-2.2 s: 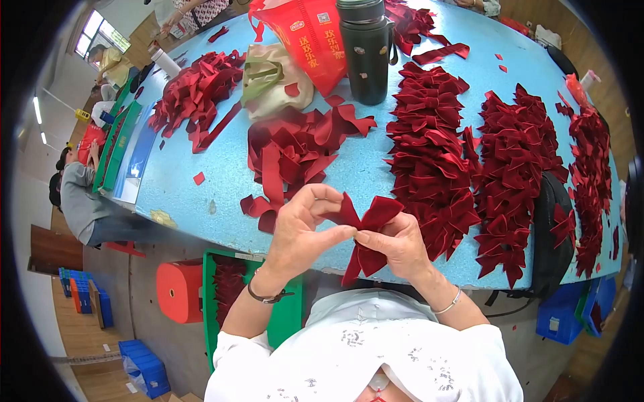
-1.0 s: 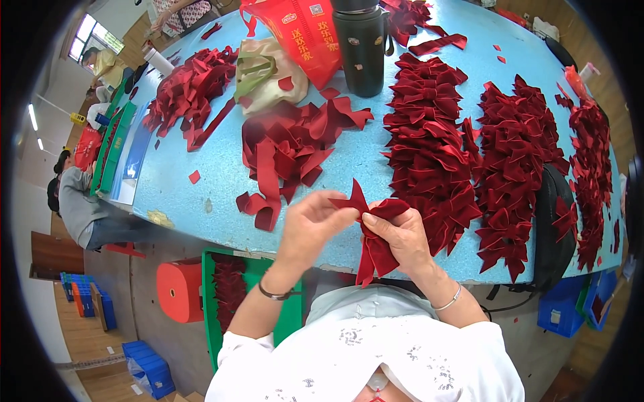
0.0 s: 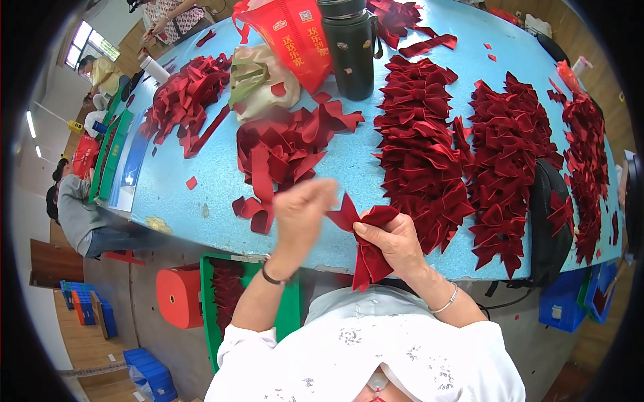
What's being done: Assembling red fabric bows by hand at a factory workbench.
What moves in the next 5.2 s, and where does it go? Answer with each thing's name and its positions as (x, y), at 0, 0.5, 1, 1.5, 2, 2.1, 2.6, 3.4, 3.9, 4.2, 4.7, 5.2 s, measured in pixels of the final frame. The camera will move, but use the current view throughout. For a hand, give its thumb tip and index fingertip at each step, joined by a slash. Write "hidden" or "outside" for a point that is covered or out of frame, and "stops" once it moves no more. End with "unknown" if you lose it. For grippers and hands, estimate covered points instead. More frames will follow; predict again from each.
red velvet ribbon bow: (361, 226) (386, 203) (385, 206) (382, 210) (380, 210) (380, 211) (382, 216) (397, 208) (379, 219) (376, 227) (369, 237) (357, 237)
left hand: (331, 187)/(333, 183) (374, 239)/(377, 233) (361, 225)/(366, 226) (365, 232)/(367, 231) (368, 229)/(366, 228) (370, 231)/(371, 229) (362, 224)/(363, 223) (367, 236)/(367, 225) (378, 227)/(376, 207) (376, 234)/(371, 228) (371, 235)/(366, 239) (358, 232)/(357, 231)
right hand: (360, 225)/(358, 221) (385, 199)/(385, 192) (381, 203)/(381, 192) (379, 207)/(380, 193) (376, 210)/(378, 200) (377, 211)/(380, 202) (376, 217)/(385, 207) (396, 204)/(398, 191) (377, 205)/(371, 203) (392, 197)/(386, 196) (384, 200)/(376, 202) (385, 211)/(376, 197)

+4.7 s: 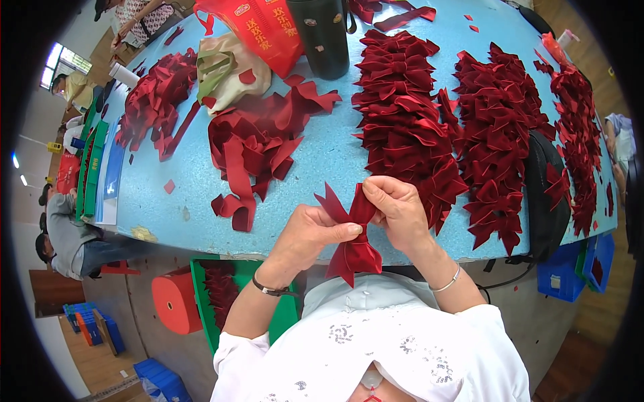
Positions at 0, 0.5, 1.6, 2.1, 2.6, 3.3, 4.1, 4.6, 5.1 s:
red velvet ribbon bow: (355, 227) (342, 228) (320, 232) (338, 238) (324, 231) (321, 230) (321, 232) (320, 235) (319, 241)
left hand: (357, 226)/(353, 229) (343, 223)/(342, 222) (313, 218)/(326, 230) (336, 240)/(340, 230) (316, 242)/(326, 234) (317, 246)/(322, 237) (322, 247)/(330, 243) (326, 250)/(328, 246) (331, 258)/(334, 254)
right hand: (368, 186)/(359, 188) (369, 198)/(359, 183) (362, 205)/(358, 199) (368, 214)/(365, 202) (373, 248)/(370, 234) (354, 253)/(350, 247) (363, 244)/(356, 228) (361, 249)/(354, 239) (360, 241)/(352, 240)

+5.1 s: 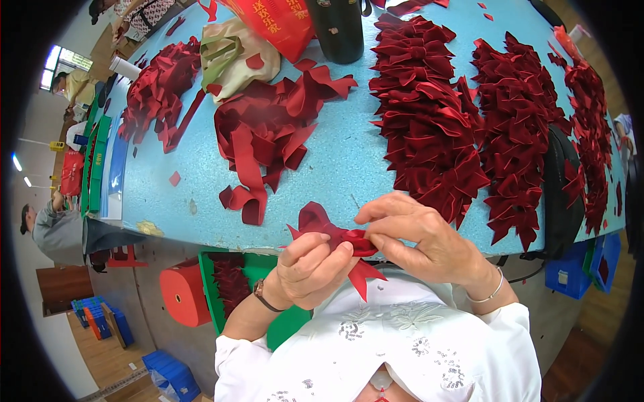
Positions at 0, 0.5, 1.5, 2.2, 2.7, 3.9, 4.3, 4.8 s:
red velvet ribbon bow: (338, 236) (338, 237) (342, 242) (339, 241) (343, 243) (359, 255) stops
left hand: (350, 253)/(354, 250) (349, 253)/(354, 251) (350, 268)/(356, 258) (350, 257)/(354, 257) (349, 269)/(358, 259) (362, 270)/(361, 269) (361, 268)/(370, 262) (354, 272)/(367, 264)
right hand: (382, 237)/(374, 236) (382, 236)/(380, 233) (374, 249)/(372, 251) (373, 246)/(372, 237) (379, 259)/(378, 251) (388, 258)/(379, 240) (377, 258)/(379, 242) (378, 256)/(380, 242)

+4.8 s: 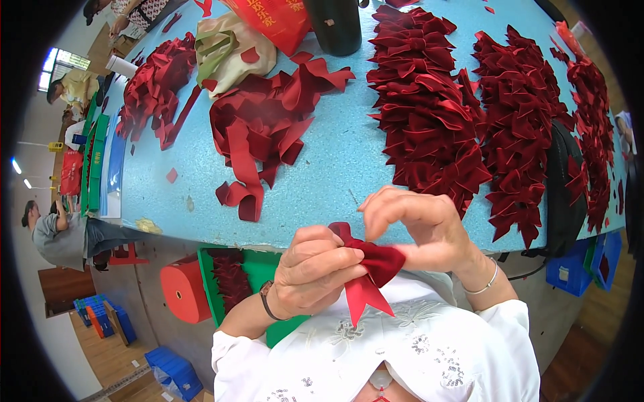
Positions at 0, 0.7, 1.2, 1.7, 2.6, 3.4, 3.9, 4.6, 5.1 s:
left hand: (351, 270)/(364, 263) (354, 271)/(366, 266) (352, 269)/(367, 269) (351, 268)/(364, 264) (355, 271)/(365, 270) (361, 254)/(347, 211) (351, 245)/(363, 214) (356, 243)/(370, 214) (363, 240)/(371, 207)
right hand: (375, 255)/(378, 240) (381, 268)/(386, 246) (375, 263)/(379, 243) (368, 251)/(371, 240) (375, 258)/(381, 245) (383, 241)/(378, 229) (389, 233)/(378, 221) (388, 218)/(384, 212) (386, 225)/(381, 212)

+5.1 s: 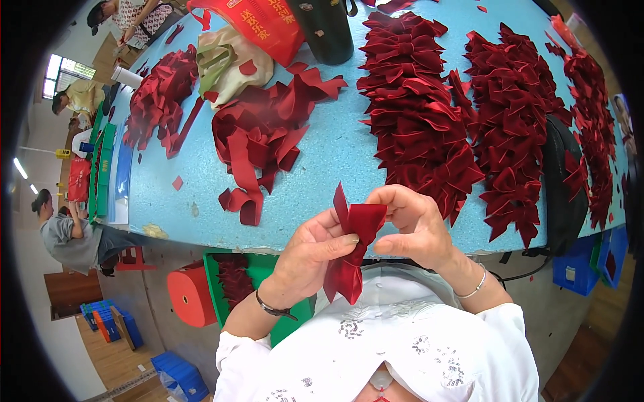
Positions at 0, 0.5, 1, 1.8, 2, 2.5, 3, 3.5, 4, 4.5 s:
red velvet ribbon bow: (352, 251) (355, 249) (354, 248) (352, 242) (353, 240) (353, 238) (354, 238) (358, 235) (358, 242) (358, 243)
left hand: (353, 240)/(363, 209) (357, 240)/(367, 212) (361, 241)/(367, 229) (361, 237)/(363, 228) (360, 235)/(364, 221) (355, 224)/(362, 216) (355, 225)/(361, 217) (356, 224)/(363, 218) (368, 238)/(369, 233) (366, 237)/(367, 234)
right hand: (374, 225)/(370, 213) (373, 221)/(382, 216) (385, 205)/(378, 212) (383, 214)/(377, 217) (382, 211)/(379, 219) (383, 205)/(381, 212) (372, 230)/(371, 227) (377, 225)/(374, 222) (374, 220)/(372, 212) (381, 209)/(376, 213)

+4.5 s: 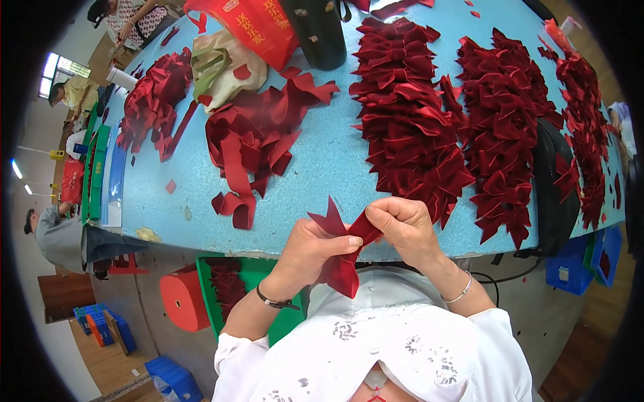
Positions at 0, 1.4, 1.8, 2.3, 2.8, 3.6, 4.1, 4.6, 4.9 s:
red velvet ribbon bow: (349, 246) (352, 239) (352, 228) (336, 200) (341, 212) (334, 199) (346, 204) (328, 201) (334, 206)
left hand: (357, 241)/(358, 237) (360, 232)/(362, 231) (361, 221)/(362, 218) (339, 188)/(343, 189) (342, 209)/(340, 194) (334, 196)/(327, 185) (341, 201)/(338, 190) (316, 197)/(322, 188) (317, 209)/(322, 194)
right hand: (371, 213)/(366, 217) (364, 204)/(367, 201) (361, 199)/(363, 198) (362, 232)/(366, 220) (386, 197)/(382, 190) (387, 205)/(388, 187) (379, 192)/(375, 196) (379, 201)/(368, 197) (368, 200)/(356, 197)

